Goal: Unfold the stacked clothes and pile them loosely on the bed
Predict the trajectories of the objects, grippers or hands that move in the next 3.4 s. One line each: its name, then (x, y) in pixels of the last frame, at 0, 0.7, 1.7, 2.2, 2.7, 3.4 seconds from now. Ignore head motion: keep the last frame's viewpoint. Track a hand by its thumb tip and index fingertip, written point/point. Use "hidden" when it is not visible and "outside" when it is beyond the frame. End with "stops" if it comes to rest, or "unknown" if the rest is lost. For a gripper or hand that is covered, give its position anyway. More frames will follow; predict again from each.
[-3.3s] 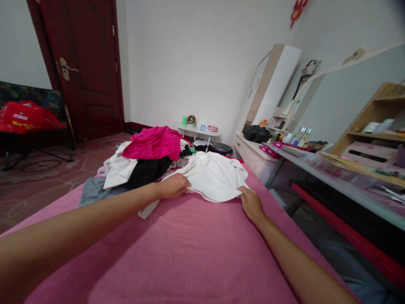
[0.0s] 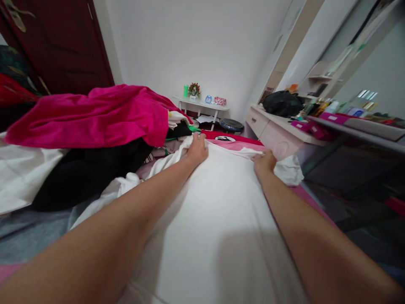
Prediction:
white long-sleeved shirt: (214, 215) (213, 226) (214, 231) (224, 274) (213, 262) (209, 226)
left hand: (206, 146)/(204, 136) (207, 176)/(206, 163) unknown
right hand: (256, 155)/(259, 152) (244, 176)/(247, 168) outside outside (260, 214)/(256, 190) (230, 167)/(235, 160)

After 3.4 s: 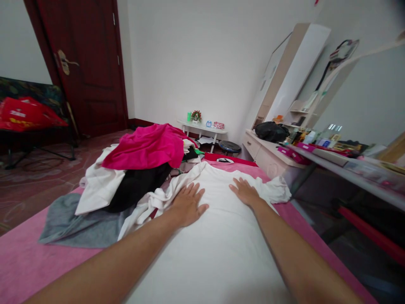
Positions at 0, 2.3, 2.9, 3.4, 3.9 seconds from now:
white long-sleeved shirt: (215, 232) (231, 282) (214, 248) (242, 247) (242, 232)
left hand: (207, 205)/(204, 191) (262, 206)/(252, 218) (128, 278)/(115, 281) (212, 293)/(202, 279) (221, 209)/(220, 207)

